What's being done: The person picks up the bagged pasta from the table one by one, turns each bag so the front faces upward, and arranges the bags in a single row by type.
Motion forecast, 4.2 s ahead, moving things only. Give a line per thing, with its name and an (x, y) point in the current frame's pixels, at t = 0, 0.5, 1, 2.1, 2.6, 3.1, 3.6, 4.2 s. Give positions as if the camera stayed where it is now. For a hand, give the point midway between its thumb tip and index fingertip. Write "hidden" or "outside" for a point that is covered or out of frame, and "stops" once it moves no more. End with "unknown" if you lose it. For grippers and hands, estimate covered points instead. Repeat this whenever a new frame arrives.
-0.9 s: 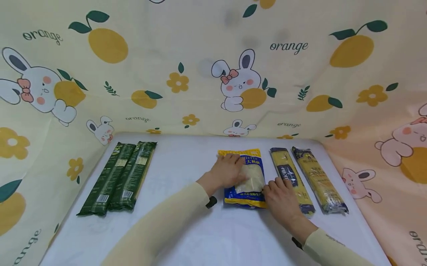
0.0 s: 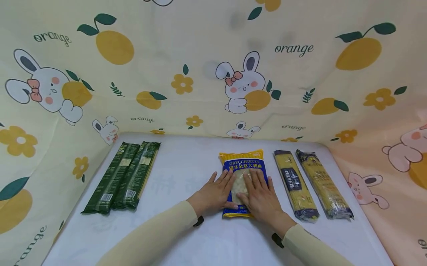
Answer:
blue and yellow orecchiette bag: (244, 183) (257, 181) stops
green Olivoila spaghetti pack: (137, 175) (137, 175) (137, 175) (138, 175) (141, 175) (167, 175) (201, 184) (202, 189)
left hand: (241, 189) (255, 186) (246, 184) (142, 167) (149, 167) (180, 167) (214, 177) (212, 180)
right hand: (246, 183) (260, 179) (259, 180) unknown

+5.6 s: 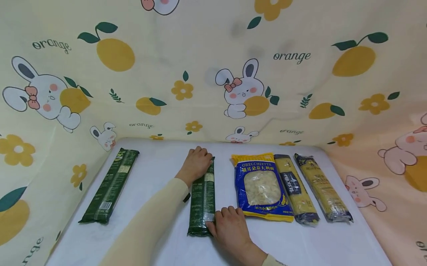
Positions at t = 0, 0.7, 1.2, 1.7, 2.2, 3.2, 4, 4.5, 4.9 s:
green Olivoila spaghetti pack: (203, 195) (203, 196) (202, 189) (205, 183) (216, 178) (203, 181) (201, 182) (210, 185) (217, 186)
left hand: (215, 160) (213, 160) (210, 145) (213, 139) (218, 137) (197, 140) (195, 142) (200, 144) (208, 145)
right hand: (218, 222) (217, 225) (219, 221) (219, 215) (225, 214) (220, 212) (213, 211) (223, 214) (230, 213)

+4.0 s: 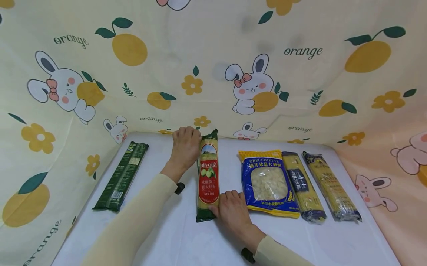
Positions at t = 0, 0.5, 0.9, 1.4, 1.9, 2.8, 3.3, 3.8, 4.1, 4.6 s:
green Olivoila spaghetti pack: (208, 176) (217, 180) (224, 181) (229, 186) stops
green Olivoila spaghetti pack: (122, 176) (122, 176) (122, 176) (122, 176) (122, 176) (122, 176) (123, 176) (123, 175) (126, 176) (146, 175)
left hand: (203, 137) (208, 139) (216, 141) (224, 144) (233, 181) (208, 176) (140, 167) (130, 172) (136, 169) (157, 167)
right hand: (220, 205) (229, 208) (237, 207) (239, 206) (236, 200) (236, 194) unknown

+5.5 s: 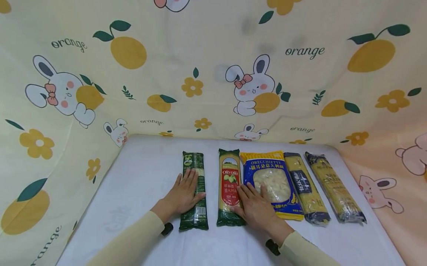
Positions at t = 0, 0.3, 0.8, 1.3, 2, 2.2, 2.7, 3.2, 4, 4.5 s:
green Olivoila spaghetti pack: (193, 190) (193, 190) (193, 191) (193, 192) (194, 188) (196, 185) (204, 182) (205, 184) (209, 186) (205, 186)
left hand: (205, 182) (202, 183) (200, 162) (204, 156) (205, 147) (208, 142) (208, 138) (212, 141) (211, 144) (204, 145)

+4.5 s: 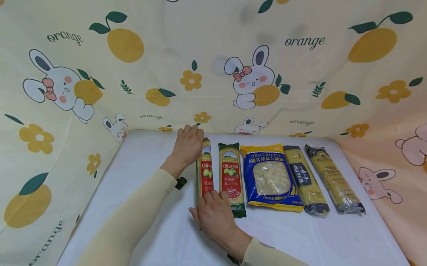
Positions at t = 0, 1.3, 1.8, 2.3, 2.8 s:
green Olivoila spaghetti pack: (205, 180) (195, 183) (199, 181) (203, 179) hidden
left hand: (204, 140) (192, 142) (193, 141) (200, 141) unknown
right hand: (201, 207) (206, 205) (210, 197) (213, 192) unknown

